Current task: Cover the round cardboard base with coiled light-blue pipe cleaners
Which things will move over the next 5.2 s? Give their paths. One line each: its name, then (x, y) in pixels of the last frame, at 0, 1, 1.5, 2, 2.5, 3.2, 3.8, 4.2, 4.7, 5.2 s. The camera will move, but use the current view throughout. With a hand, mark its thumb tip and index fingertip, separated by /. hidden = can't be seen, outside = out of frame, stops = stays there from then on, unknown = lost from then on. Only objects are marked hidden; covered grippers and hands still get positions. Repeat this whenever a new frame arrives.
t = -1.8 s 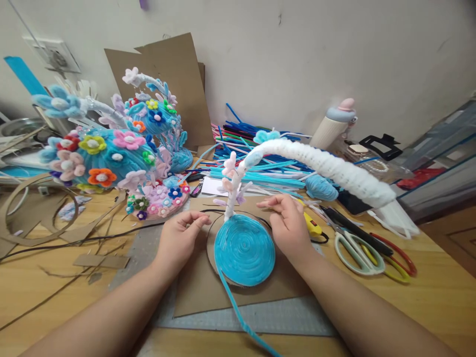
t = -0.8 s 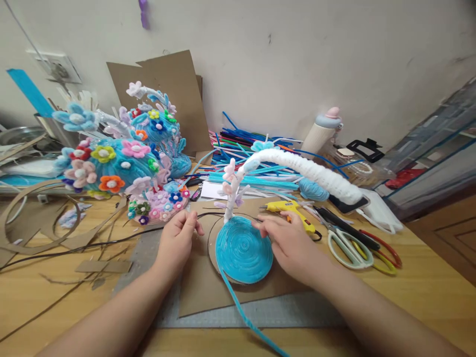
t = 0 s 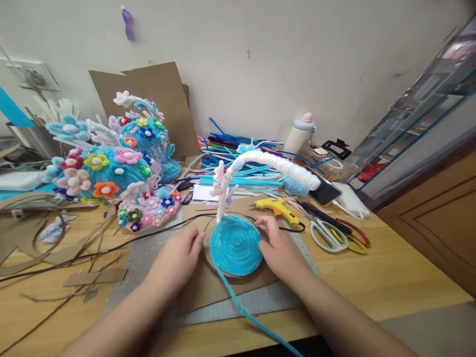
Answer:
round cardboard base with blue coil and white stem: (235, 247) (221, 261) (230, 248) stops
left hand: (206, 234)/(200, 249) (210, 227)/(209, 236) (207, 227)/(207, 240) (204, 224)/(200, 230) (212, 239)/(213, 244) (226, 258)/(216, 265) (217, 243)/(212, 251) (217, 246)/(213, 256) (217, 245)/(215, 257) (214, 252)/(221, 259)
right hand: (265, 244)/(257, 226) (268, 296)/(246, 281) (260, 264)/(258, 241) (266, 269)/(258, 249) (225, 265)/(226, 257) (236, 249)/(237, 260) (238, 251)/(239, 261) (237, 254)/(235, 260) (243, 249)/(243, 261) (218, 265)/(220, 270)

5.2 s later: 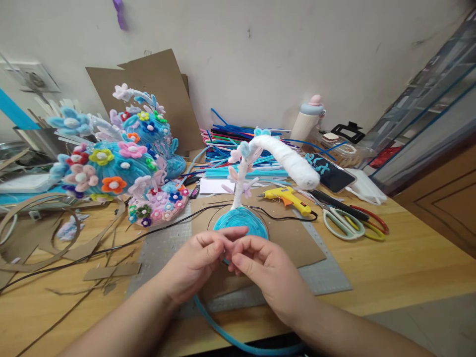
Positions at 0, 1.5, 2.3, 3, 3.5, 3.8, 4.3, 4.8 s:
round cardboard base with blue coil and white stem: (239, 228) (239, 228) (250, 244) (245, 232) stops
long light-blue pipe cleaner: (225, 337) (210, 317) (282, 304) (278, 290) stops
yellow hot glue gun: (287, 198) (287, 198) (287, 198) (287, 198) (284, 189) (311, 182) (296, 193) (293, 198)
left hand: (226, 242)/(233, 249) (195, 247)/(212, 228) (236, 266)/(233, 224) (229, 258)/(230, 241) (225, 266)/(245, 257) (223, 274)/(248, 261) (227, 262)/(245, 259) (226, 265)/(245, 260)
right hand: (231, 255)/(233, 260) outside/(206, 341) (334, 308)/(307, 280) (307, 221)/(300, 216) (287, 196)/(286, 196) (300, 195)/(300, 195) (290, 206)/(285, 202) (287, 213)/(280, 208)

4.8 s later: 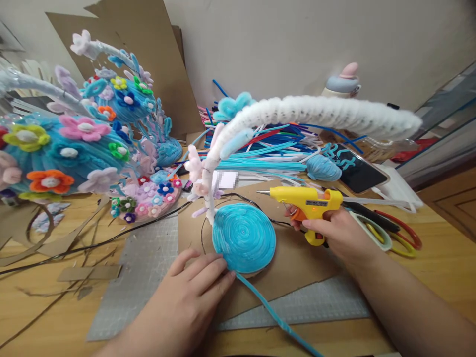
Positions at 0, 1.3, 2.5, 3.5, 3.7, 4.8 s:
long light-blue pipe cleaner: (281, 323) (281, 323) (281, 323) (281, 323) (281, 323) (303, 286)
yellow hot glue gun: (309, 203) (292, 283) (319, 273) (328, 193) (311, 186) (293, 193)
left hand: (217, 285)/(240, 277) (224, 292)/(240, 276) (217, 286)/(241, 276) (218, 286)/(243, 277) (218, 284)/(242, 276) (224, 286)/(244, 277)
right hand: (298, 220)/(290, 211) (284, 291)/(301, 296) (312, 283)/(329, 287) (323, 202)/(320, 207) (306, 190)/(300, 198) (283, 277)/(282, 283)

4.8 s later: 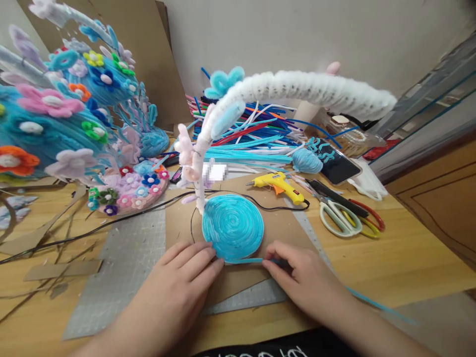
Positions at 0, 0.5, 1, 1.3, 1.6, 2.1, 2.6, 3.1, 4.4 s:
long light-blue pipe cleaner: (286, 268) (286, 252) (287, 247) (285, 240) (294, 227) (317, 223) (313, 228) (309, 240) (311, 238)
left hand: (212, 272)/(231, 263) (210, 273)/(231, 264) (220, 283)/(238, 264) (222, 279)/(239, 264) (228, 278)/(242, 264) (236, 264)/(220, 221) (223, 270)/(199, 208) (206, 249)/(192, 205) (209, 295)/(212, 257)
right hand: (268, 261)/(268, 267) (267, 251)/(267, 255) (267, 248)/(265, 252) (268, 245)/(269, 249) (267, 241)/(269, 242) (264, 242)/(251, 208) (261, 243)/(247, 205) (258, 254)/(247, 215) (257, 256)/(248, 217)

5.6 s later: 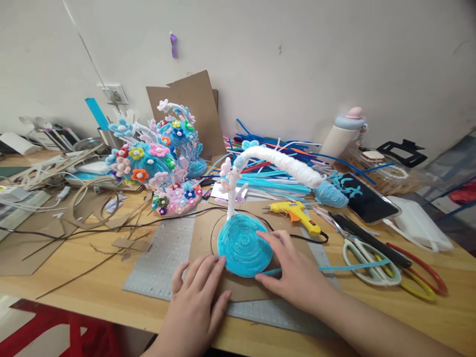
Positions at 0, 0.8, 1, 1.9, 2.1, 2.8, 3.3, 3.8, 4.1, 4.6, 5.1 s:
left hand: (221, 288)/(227, 259) (231, 302)/(241, 274) (231, 302)/(240, 273) (240, 292)/(254, 275) (240, 291)/(253, 275) (210, 269)/(220, 243) (201, 263)/(231, 247) (195, 268)/(215, 244) (203, 272)/(221, 255) (221, 255)/(223, 261) (223, 251)/(223, 259)

